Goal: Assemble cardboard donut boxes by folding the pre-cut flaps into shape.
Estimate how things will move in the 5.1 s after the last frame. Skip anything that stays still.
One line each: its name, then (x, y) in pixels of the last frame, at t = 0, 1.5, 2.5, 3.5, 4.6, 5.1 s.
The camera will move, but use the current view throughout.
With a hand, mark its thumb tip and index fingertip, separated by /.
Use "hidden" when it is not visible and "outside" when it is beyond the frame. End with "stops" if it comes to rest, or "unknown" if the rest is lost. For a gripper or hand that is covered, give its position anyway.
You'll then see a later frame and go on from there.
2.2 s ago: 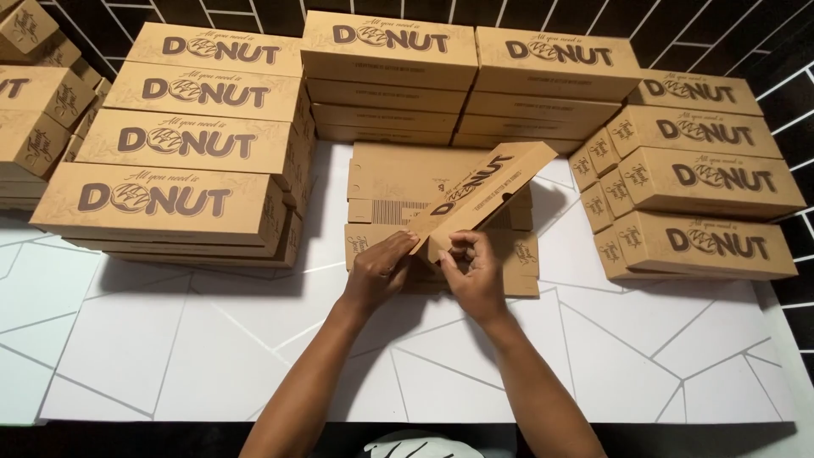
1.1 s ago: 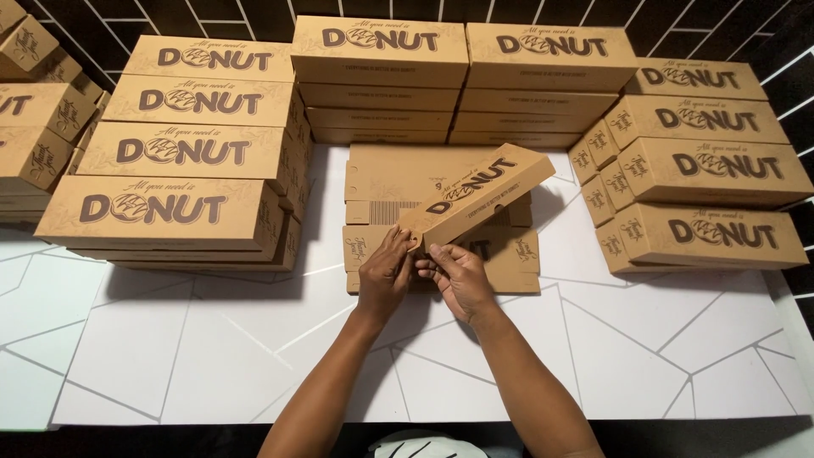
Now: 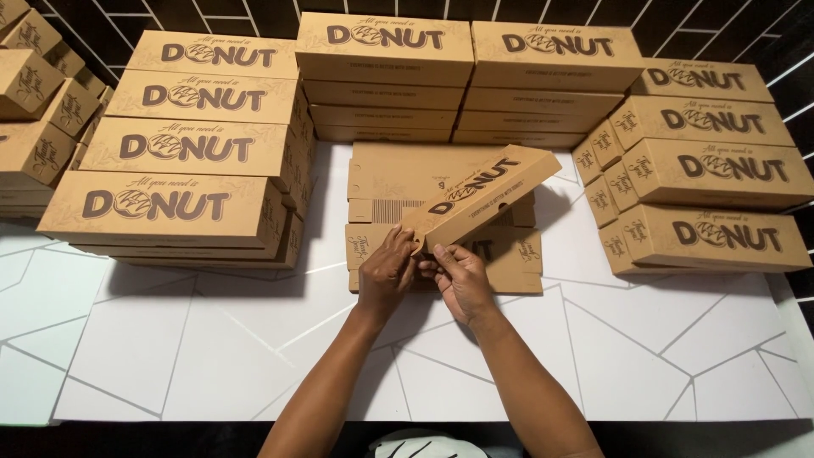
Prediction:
folded cardboard donut box: (482, 198) (478, 195) (478, 195) (477, 199) (460, 208) (453, 208)
left hand: (414, 253)/(418, 245) (409, 248)/(414, 240) (412, 251)/(417, 242) (413, 252)/(416, 242) (387, 237)/(381, 229) (376, 233)/(373, 229)
right hand: (437, 247)/(437, 256) (427, 248)/(425, 253) (420, 250)/(416, 252) (420, 249)/(412, 249) (402, 228)/(407, 236) (384, 226)/(392, 230)

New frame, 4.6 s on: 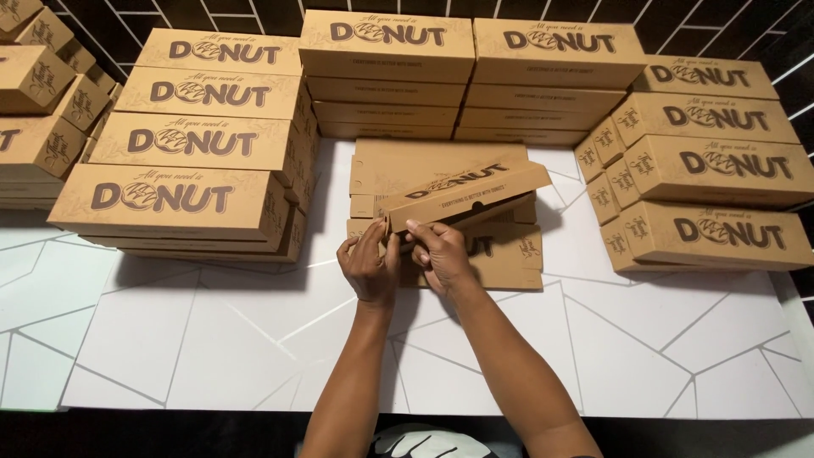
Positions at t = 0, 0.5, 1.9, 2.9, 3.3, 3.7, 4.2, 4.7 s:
folded cardboard donut box: (466, 204) (458, 203) (442, 206) (442, 210) stops
left hand: (392, 232)/(387, 224) (381, 228)/(378, 224) (356, 221)/(352, 205) (355, 222)/(354, 217) (354, 220)/(353, 215) (347, 220)/(346, 215) stops
right hand: (408, 222)/(413, 231) (390, 221)/(397, 225) (389, 214)/(396, 230) (397, 207)/(401, 220) (397, 207)/(402, 222) (394, 212)/(392, 222) stops

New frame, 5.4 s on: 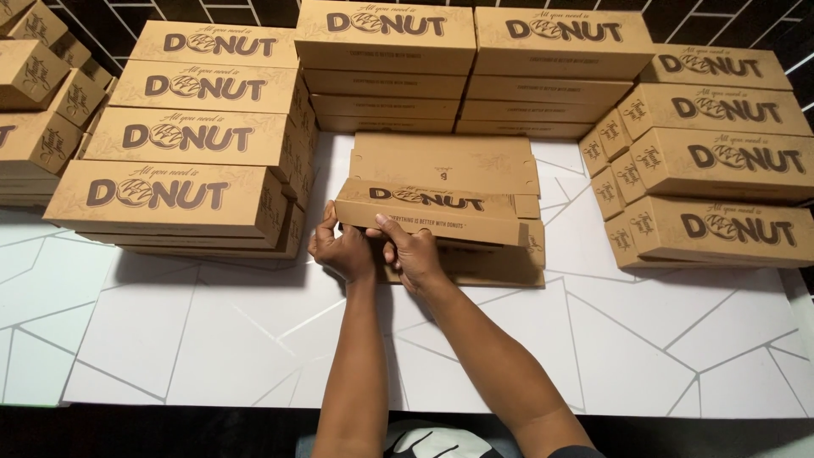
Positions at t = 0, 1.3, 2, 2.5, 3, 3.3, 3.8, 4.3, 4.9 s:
folded cardboard donut box: (430, 215) (432, 221) (444, 219) (443, 207) (432, 196) (426, 196) (424, 199) stops
left hand: (343, 217)/(338, 211) (342, 211)/(341, 205) (370, 220)/(324, 204) (491, 249)/(484, 253) (497, 258)/(476, 243) (474, 255)/(473, 247) (490, 255)/(491, 255) (479, 254)/(479, 253) (483, 247)/(488, 245)
right hand: (376, 217)/(376, 225) (442, 241)/(436, 251) (540, 240)/(528, 225) (524, 241)/(517, 233) (517, 248)/(502, 237) (500, 247)/(507, 240) (502, 249)/(506, 247) (499, 253)/(503, 250) (494, 253)/(500, 248)

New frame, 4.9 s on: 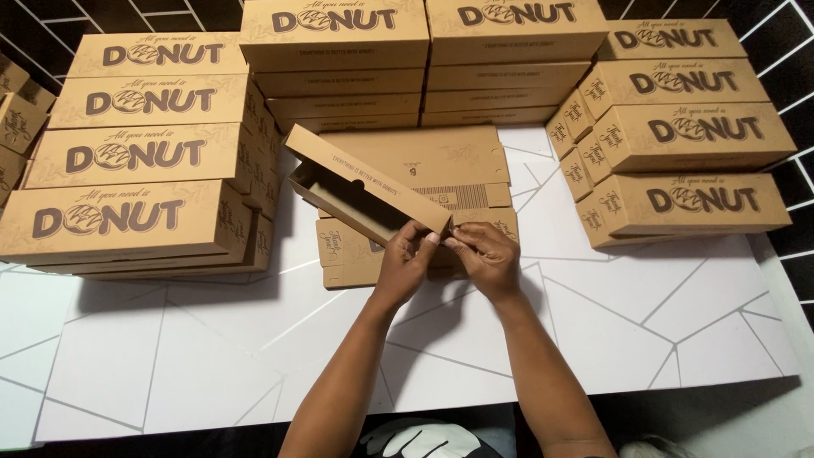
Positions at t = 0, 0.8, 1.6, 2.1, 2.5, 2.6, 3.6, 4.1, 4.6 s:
folded cardboard donut box: (370, 192) (368, 215) (403, 214) (407, 206) (397, 199) (397, 201) (403, 204) stops
left hand: (436, 232)/(442, 229) (443, 224)/(447, 241) (307, 240)/(309, 192) (314, 227)/(311, 187) (303, 214)/(307, 176) (302, 215)/(312, 179) (322, 249)/(334, 207) (340, 241)/(331, 206) (388, 230)/(385, 195)
right hand: (448, 237)/(453, 231) (464, 230)/(474, 204) (499, 220)/(493, 183) (505, 213)/(498, 177) (500, 213)/(489, 174) (498, 213)/(485, 175) (478, 235)/(476, 204) (476, 241)/(475, 214) (394, 235)/(397, 195)

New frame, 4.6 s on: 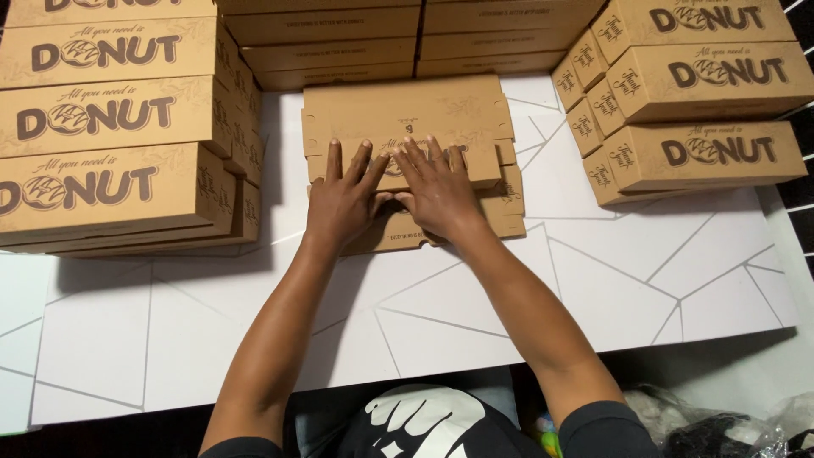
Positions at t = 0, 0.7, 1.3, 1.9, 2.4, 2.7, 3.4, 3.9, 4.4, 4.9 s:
folded cardboard donut box: (407, 163) (410, 162) (407, 178) (409, 177) (415, 168) (432, 163) (556, 167) (746, 160) stops
flat cardboard donut box blank: (411, 159) (411, 159) (411, 159) (411, 159) (411, 159) (411, 159) (411, 159) (411, 159) (413, 182) (413, 178)
left hand: (390, 192)/(386, 154) (369, 207)/(372, 169) (360, 214)/(366, 180) (358, 214)/(352, 174) (348, 212)/(328, 162) (355, 214)/(325, 155) (379, 261)/(373, 195) (380, 273)/(363, 264) (364, 251)/(365, 241) (359, 238)/(372, 231)
right hand: (397, 197)/(398, 155) (401, 208)/(397, 148) (464, 209)/(454, 158) (479, 204)/(479, 171) (492, 196)/(512, 167) (509, 187)/(536, 159) (632, 180)/(679, 182) outside (686, 217)/(698, 214) (534, 184)/(555, 149)

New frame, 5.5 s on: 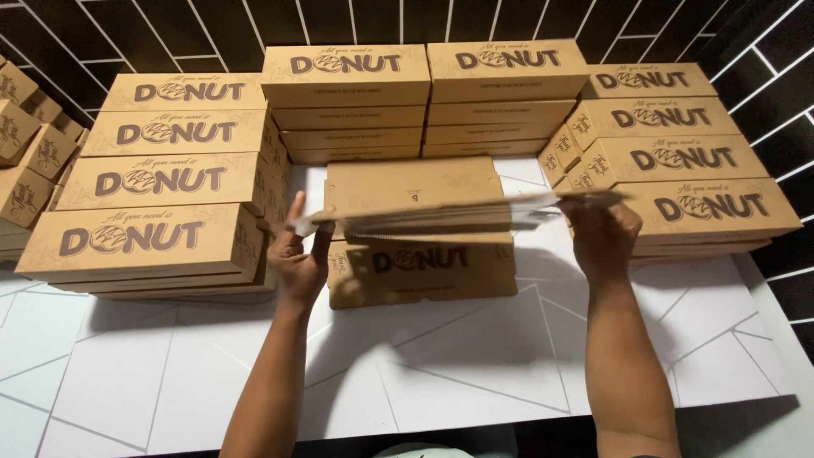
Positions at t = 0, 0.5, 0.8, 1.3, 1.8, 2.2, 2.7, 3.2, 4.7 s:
flat cardboard donut box blank: (432, 216) (426, 233) (418, 248) (415, 230) (416, 228) (415, 231) (419, 228) (414, 232) (412, 241)
left hand: (331, 225)/(319, 211) (351, 205)/(331, 188) (377, 331)/(378, 291) (355, 271)/(372, 254) (369, 293)/(372, 273) (395, 290)/(395, 269) (384, 264)/(376, 264) (387, 237)/(385, 235) (402, 235)/(403, 195)
right hand: (555, 204)/(555, 200) (488, 192)/(500, 190) (468, 318)/(462, 278) (480, 279)/(456, 263) (458, 301)/(461, 278) (434, 292)/(431, 274) (464, 258)/(468, 253) (449, 237)/(452, 229) (446, 260)/(446, 240)

